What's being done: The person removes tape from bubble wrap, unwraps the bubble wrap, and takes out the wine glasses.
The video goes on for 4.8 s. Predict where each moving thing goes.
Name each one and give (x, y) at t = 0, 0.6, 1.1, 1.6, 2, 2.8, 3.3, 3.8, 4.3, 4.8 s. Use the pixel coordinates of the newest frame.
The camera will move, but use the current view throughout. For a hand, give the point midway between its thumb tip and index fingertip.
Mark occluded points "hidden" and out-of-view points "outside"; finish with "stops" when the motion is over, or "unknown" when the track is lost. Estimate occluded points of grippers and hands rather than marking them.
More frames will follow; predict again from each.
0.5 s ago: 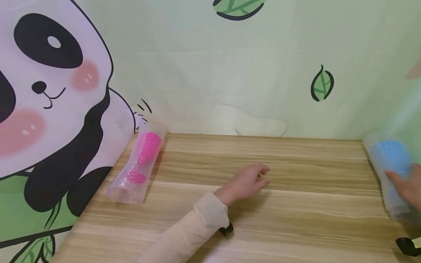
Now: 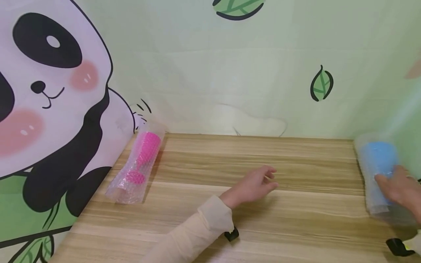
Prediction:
blue wine glass: hidden (352, 175) (321, 178) (302, 180) (293, 182) (279, 183) (276, 184) (280, 183) (284, 184) (289, 184)
clear bubble wrap sheet: hidden (351, 181) (321, 185) (302, 187) (293, 188) (280, 189) (276, 189) (281, 190) (285, 190) (289, 190)
left hand: (270, 174) (278, 181) (281, 182) (279, 185) (274, 186) (266, 188) (264, 189) (270, 191) (276, 190) (276, 189)

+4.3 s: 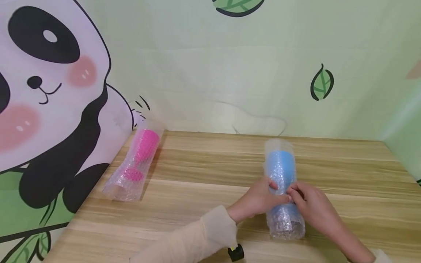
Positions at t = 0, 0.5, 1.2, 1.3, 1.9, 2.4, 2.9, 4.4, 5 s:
blue wine glass: (282, 184) (287, 184) (287, 184) (289, 184) (292, 185) (288, 183) (284, 182) (275, 181) (275, 182)
clear bubble wrap sheet: (283, 190) (287, 190) (289, 189) (291, 189) (293, 190) (288, 191) (284, 189) (274, 187) (276, 189)
left hand: (275, 189) (274, 189) (277, 188) (278, 187) (284, 186) (279, 187) (273, 185) (267, 183) (268, 185)
right hand: (279, 189) (279, 195) (291, 191) (292, 192) (297, 202) (288, 199) (284, 201) (274, 190) (275, 188)

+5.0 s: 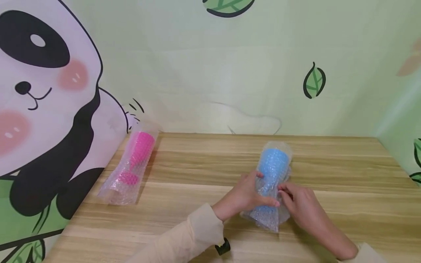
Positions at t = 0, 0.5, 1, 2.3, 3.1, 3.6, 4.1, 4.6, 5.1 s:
strip of clear tape: hidden hidden hidden (275, 190) (284, 192) (294, 192) hidden hidden hidden
right hand: (270, 187) (272, 189) (273, 190) (266, 187) (283, 180) (295, 187) (279, 182) (277, 182) (273, 190)

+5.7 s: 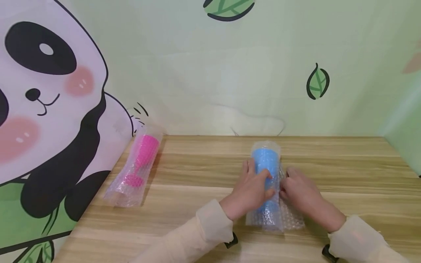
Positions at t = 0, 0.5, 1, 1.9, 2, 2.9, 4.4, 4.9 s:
blue wine glass: (266, 182) (263, 183) (263, 194) stops
clear bubble wrap sheet: (270, 188) (268, 190) (269, 204) stops
left hand: (265, 180) (261, 168) stops
right hand: (276, 186) (268, 182) (270, 183) (271, 170) stops

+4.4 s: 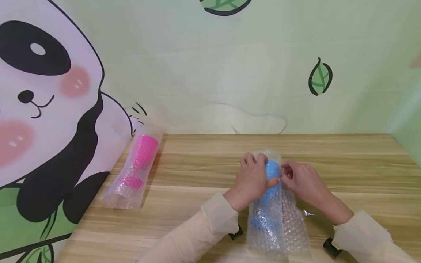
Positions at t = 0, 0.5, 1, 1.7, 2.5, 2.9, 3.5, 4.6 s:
right hand: (275, 167) (276, 169) (275, 169) (275, 168) (272, 164) (268, 162) stops

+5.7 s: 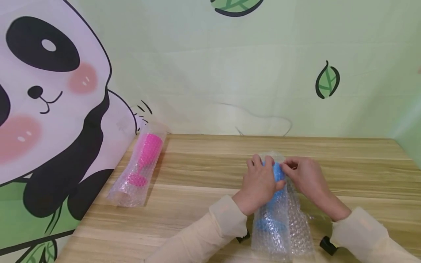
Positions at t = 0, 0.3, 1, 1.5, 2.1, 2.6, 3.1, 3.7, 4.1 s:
blue wine glass: (271, 197) (272, 197) (271, 197) (269, 195) (266, 195) (265, 196) (258, 193) (253, 193) (249, 193)
left hand: (270, 170) (271, 170) (270, 169) (271, 172) (268, 176) (266, 172) (264, 173) (257, 174) (258, 178)
right hand: (273, 163) (273, 164) (281, 167) (284, 164) (286, 185) (277, 185) (274, 183) (279, 191) (281, 189)

